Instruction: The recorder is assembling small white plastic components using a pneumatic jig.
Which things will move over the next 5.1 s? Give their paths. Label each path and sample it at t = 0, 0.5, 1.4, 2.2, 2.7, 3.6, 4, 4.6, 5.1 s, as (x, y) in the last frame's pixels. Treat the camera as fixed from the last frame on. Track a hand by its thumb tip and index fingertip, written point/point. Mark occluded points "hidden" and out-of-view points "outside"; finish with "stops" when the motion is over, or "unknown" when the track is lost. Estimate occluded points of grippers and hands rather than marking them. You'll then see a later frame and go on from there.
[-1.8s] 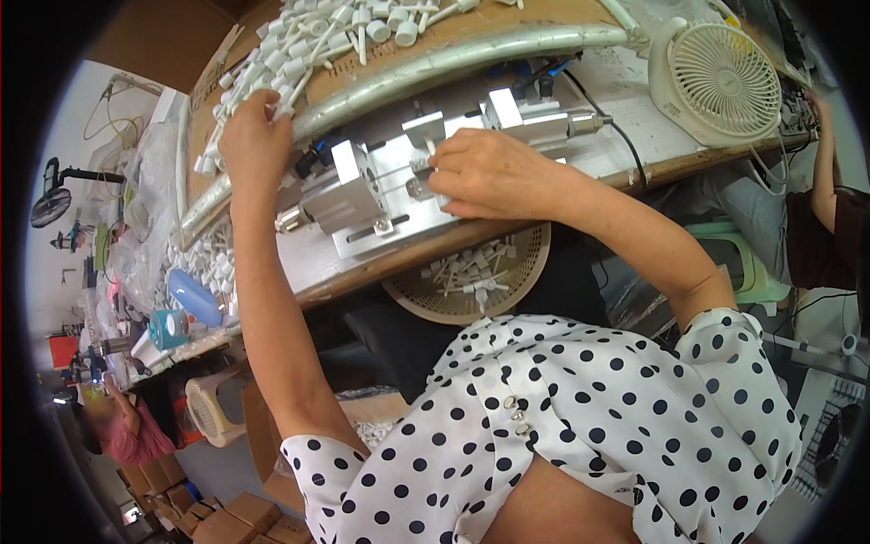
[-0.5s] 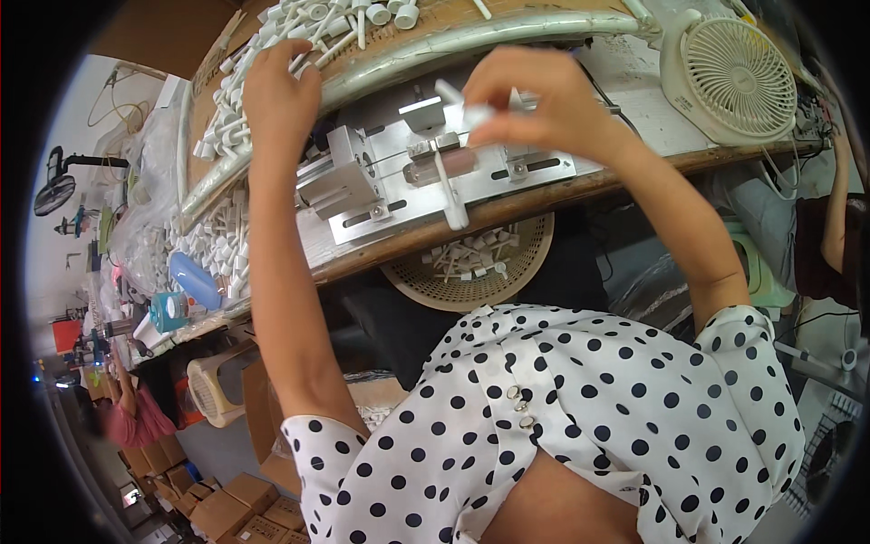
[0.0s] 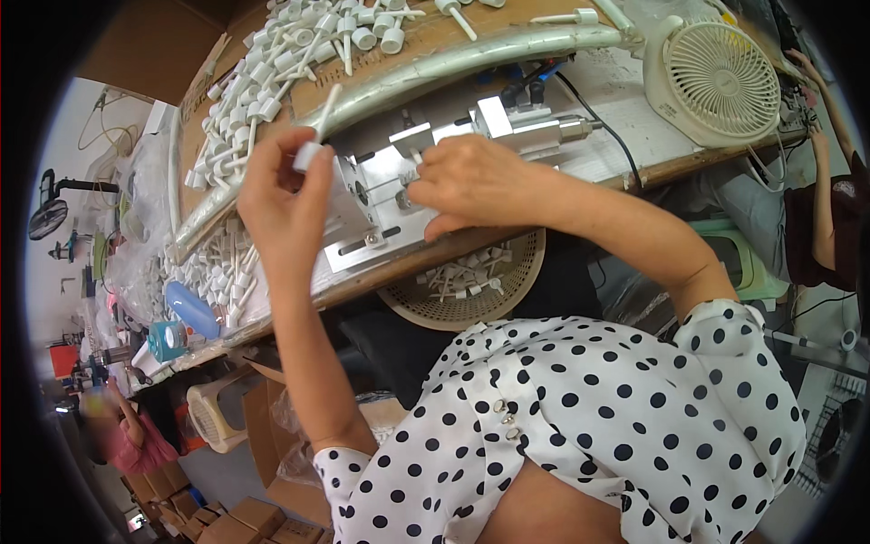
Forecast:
white plastic cap with stem: (311, 147) (422, 162) hidden hidden hidden hidden hidden hidden hidden
white plastic cap with stem: (453, 11) (439, 65) (420, 162) hidden hidden hidden hidden hidden hidden
white plastic cap with stem: hidden hidden (293, 81) (374, 200) (422, 164) hidden hidden hidden hidden
white plastic cap with stem: (579, 16) (579, 16) (579, 16) (542, 75) (514, 122) (451, 217) hidden hidden hidden
white plastic cap with stem: hidden hidden hidden hidden hidden (317, 65) (421, 168) (440, 220) hidden
white plastic cap with stem: hidden hidden hidden hidden hidden outside (459, 53) (461, 176) (435, 199)
left hand: (325, 155)/(312, 139) (458, 204)/(442, 189) (282, 96)/(280, 81) (392, 211)/(373, 179) (450, 209)/(437, 181) (342, 66)/(312, 68) (450, 228)/(435, 197) (338, 100)/(349, 77) (320, 94)/(312, 84)
right hand: (434, 232)/(435, 194) (434, 15)/outside (439, 221)/(426, 198) (580, 26)/(564, 16) (518, 149)/(509, 112) (462, 7)/outside (473, 12)/(476, 4) (481, 188)/(478, 167) (440, 195)/(425, 169)

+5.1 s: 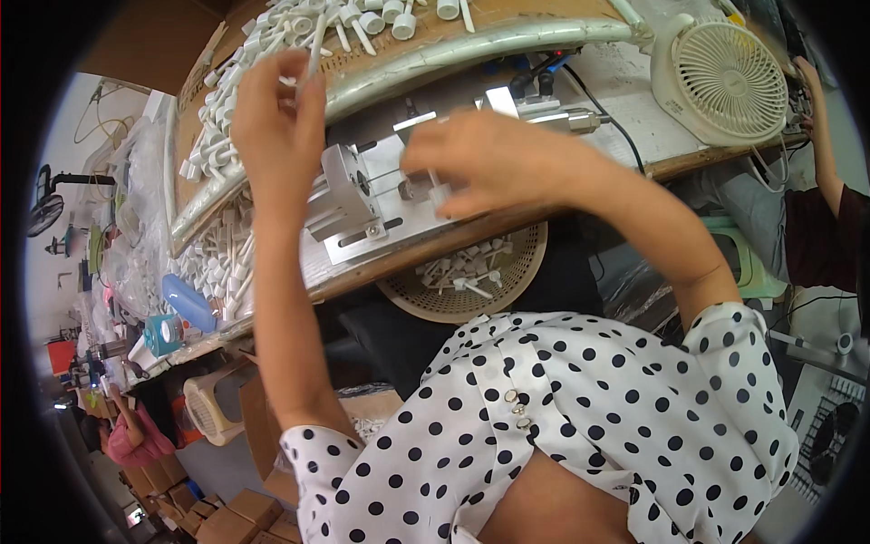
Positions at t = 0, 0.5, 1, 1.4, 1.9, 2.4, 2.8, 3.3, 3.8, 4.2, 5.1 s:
white plastic cap with stem: (313, 61) (425, 151) (464, 273) hidden hidden hidden hidden hidden hidden hidden hidden
white plastic cap with stem: (447, 8) (454, 1) (437, 188) (438, 187) hidden hidden hidden hidden hidden hidden hidden
white plastic cap with stem: hidden hidden hidden hidden (320, 45) (422, 150) (435, 198) hidden hidden hidden hidden
white plastic cap with stem: hidden hidden hidden hidden outside (507, 95) (473, 165) (423, 147) hidden hidden hidden
white plastic cap with stem: hidden hidden hidden hidden hidden hidden (372, 44) (365, 40) (435, 196) (426, 150) hidden
white plastic cap with stem: hidden hidden hidden (418, 22) (418, 22) (418, 22) (418, 22) (418, 22) (410, 26) (460, 87) (438, 225)
left hand: (322, 81)/(314, 71) (456, 200)/(444, 172) (333, 30)/(353, 6) (334, 39)/(353, 26) (320, 63)/(325, 39) (453, 200)/(441, 175) (453, 218)/(442, 194) (378, 42)/(359, 31) (443, 213)/(435, 190) (455, 198)/(445, 177) (360, 31)/(347, 27)
right hand: (444, 187)/(429, 160) (456, 12)/(464, 7) (451, 209)/(457, 192) (440, 143)/(433, 119) outside (508, 127)/(502, 91) (480, 201)/(473, 161) (441, 211)/(439, 183) (408, 31)/(416, 21) (470, 112)/(461, 82) (384, 15)/(384, 3)

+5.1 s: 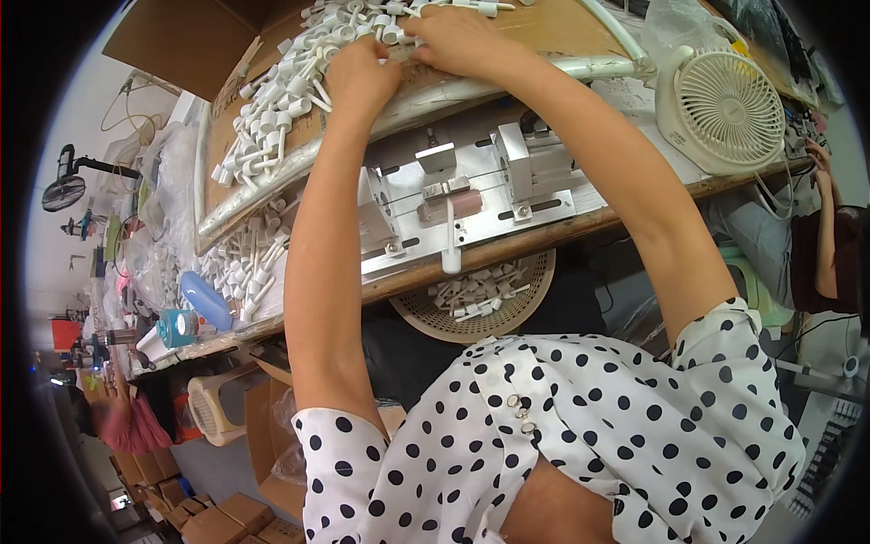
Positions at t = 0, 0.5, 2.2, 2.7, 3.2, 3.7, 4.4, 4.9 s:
white plastic cap with stem: (385, 58) (440, 177) hidden hidden hidden hidden hidden hidden
white plastic cap with stem: (409, 27) (484, 53) hidden hidden hidden hidden hidden hidden
white plastic cap with stem: hidden hidden (467, 81) (446, 185) (453, 213) hidden hidden hidden
white plastic cap with stem: hidden hidden hidden hidden (380, 169) (441, 174) hidden hidden
white plastic cap with stem: hidden (442, 49) (442, 49) (442, 49) (442, 49) (471, 112) (439, 176) hidden
white plastic cap with stem: hidden hidden hidden hidden hidden hidden (304, 79) (438, 217)
left hand: (388, 62)/(376, 56) (457, 219)/(449, 194) (469, 217)/(459, 197) (405, 32)/(389, 25) (395, 175)/(386, 155) (469, 222)/(461, 202) (315, 82)/(302, 74) (453, 223)/(440, 210)
right hand: (410, 48)/(410, 36) (481, 35)/(480, 58) (462, 95)/(454, 70) (467, 242)/(457, 224) (437, 102)/(444, 73) (469, 133)/(474, 109) (459, 240)/(450, 211) (486, 28)/(487, 22)

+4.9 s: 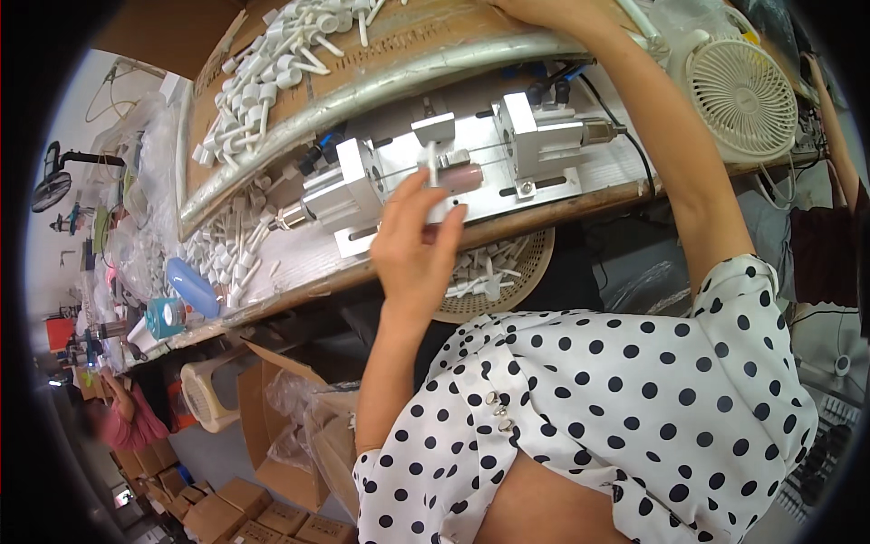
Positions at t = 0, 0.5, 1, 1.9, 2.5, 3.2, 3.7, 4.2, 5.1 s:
white plastic cap with stem: (435, 193) (440, 147) hidden hidden hidden hidden hidden hidden hidden
white plastic cap with stem: hidden (518, 70) (439, 153) hidden hidden hidden hidden hidden hidden
white plastic cap with stem: hidden hidden hidden (439, 159) (438, 152) (467, 218) hidden hidden hidden
white plastic cap with stem: hidden hidden hidden hidden (489, 42) (456, 180) (438, 150) (450, 228) hidden
white plastic cap with stem: hidden hidden hidden hidden hidden hidden hidden (316, 101) (460, 210)
white plastic cap with stem: hidden hidden hidden (403, 35) (403, 35) (403, 35) (403, 35) (399, 40) (490, 162)
left hand: (452, 200)/(438, 185) (469, 192)/(458, 170) (252, 119)/(246, 96) (439, 191)/(433, 175) (461, 194)/(457, 165) (460, 232)/(448, 208) (338, 156)/(346, 138) (327, 107)/(321, 96) (403, 128)/(384, 105)
right hand: outside (517, 85)/(506, 62) (453, 217)/(461, 196) outside (495, 53)/(486, 37) (474, 197)/(470, 179) (462, 198)/(465, 190) (405, 42)/(393, 30) (499, 179)/(483, 152)

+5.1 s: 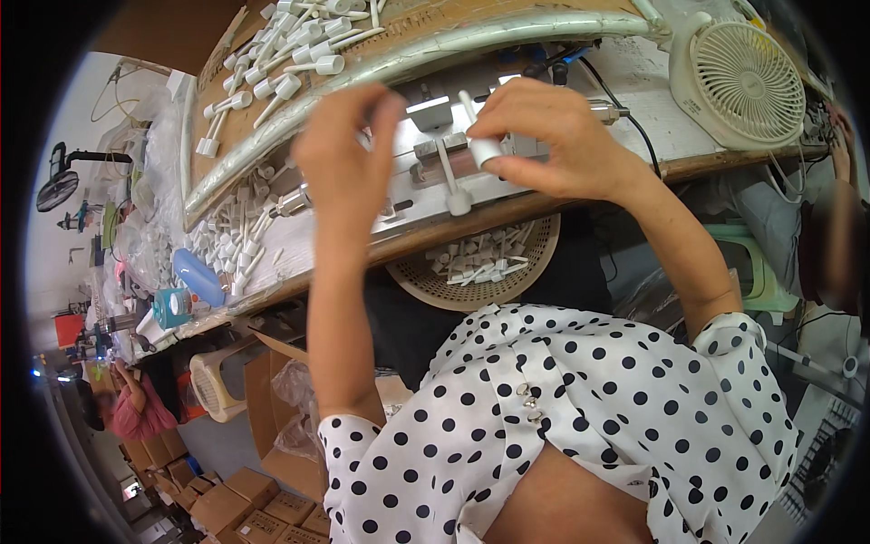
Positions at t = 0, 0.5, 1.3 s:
white plastic cap with stem: (483, 143) (433, 132) hidden
white plastic cap with stem: hidden (298, 77) (437, 133)
left hand: (399, 114)/(379, 91) (316, 79)/(297, 72) (464, 191)/(465, 157)
right hand: (495, 161)/(478, 134) (457, 188)/(447, 172) (397, 61)/(393, 46)

